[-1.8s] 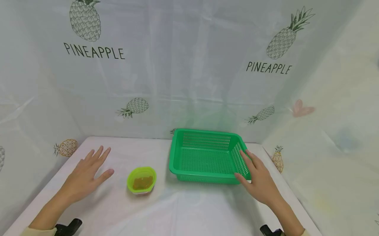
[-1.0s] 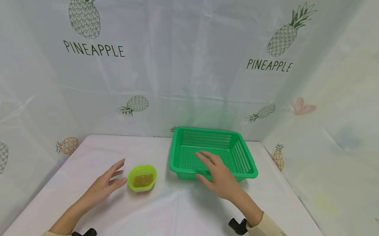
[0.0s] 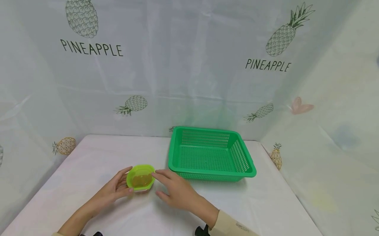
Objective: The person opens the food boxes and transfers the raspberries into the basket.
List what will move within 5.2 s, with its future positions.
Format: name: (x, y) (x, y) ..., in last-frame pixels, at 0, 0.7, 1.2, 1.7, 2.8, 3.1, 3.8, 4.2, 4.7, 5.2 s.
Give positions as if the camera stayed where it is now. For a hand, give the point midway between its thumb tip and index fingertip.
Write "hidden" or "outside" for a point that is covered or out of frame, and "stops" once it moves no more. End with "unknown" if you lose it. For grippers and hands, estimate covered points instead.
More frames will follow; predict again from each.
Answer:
right hand: (152, 186) (145, 187) (146, 188) (146, 187) (146, 187) (146, 187) (145, 187) (145, 186) (146, 186) (145, 183)

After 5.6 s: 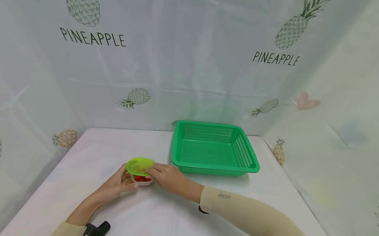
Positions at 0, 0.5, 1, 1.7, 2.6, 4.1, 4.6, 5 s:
lime green plastic lid: (140, 166) (139, 161) (145, 145) (144, 141) (151, 153) stops
right hand: (146, 177) (147, 167) (151, 147) (150, 142) (158, 155) (148, 163) (142, 174) (140, 178)

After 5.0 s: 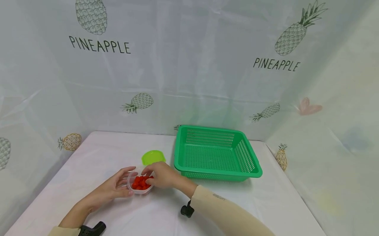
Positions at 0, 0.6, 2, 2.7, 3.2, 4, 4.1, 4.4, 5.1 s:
red raspberry: hidden hidden (152, 167) (190, 132) (194, 132) (192, 141) (192, 141) (192, 145) (191, 151)
right hand: (142, 181) (142, 184) (151, 170) (190, 134) (194, 133) (192, 142) (192, 143) (192, 146) (191, 151)

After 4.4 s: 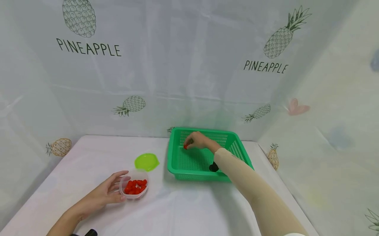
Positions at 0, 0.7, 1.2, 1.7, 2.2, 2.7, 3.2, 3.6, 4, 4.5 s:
right hand: (185, 148) (184, 153) (186, 145) (174, 148) (147, 171) (132, 184) (130, 188) (128, 190) stops

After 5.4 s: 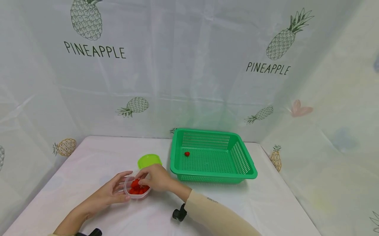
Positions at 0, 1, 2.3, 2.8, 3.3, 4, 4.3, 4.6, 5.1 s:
red raspberry: (136, 182) (187, 142) (195, 144) (195, 151) stops
right hand: (135, 185) (188, 144) (196, 145) (196, 151) (195, 154) (197, 145) (189, 147) (180, 152) (162, 162)

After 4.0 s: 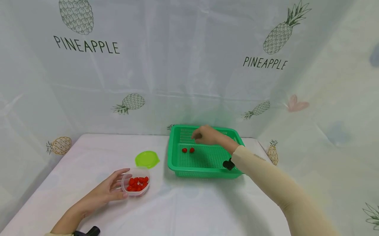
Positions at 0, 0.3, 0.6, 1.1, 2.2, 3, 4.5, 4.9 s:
right hand: (194, 142) (186, 144) (177, 149) (159, 160) (134, 180) (128, 185) stops

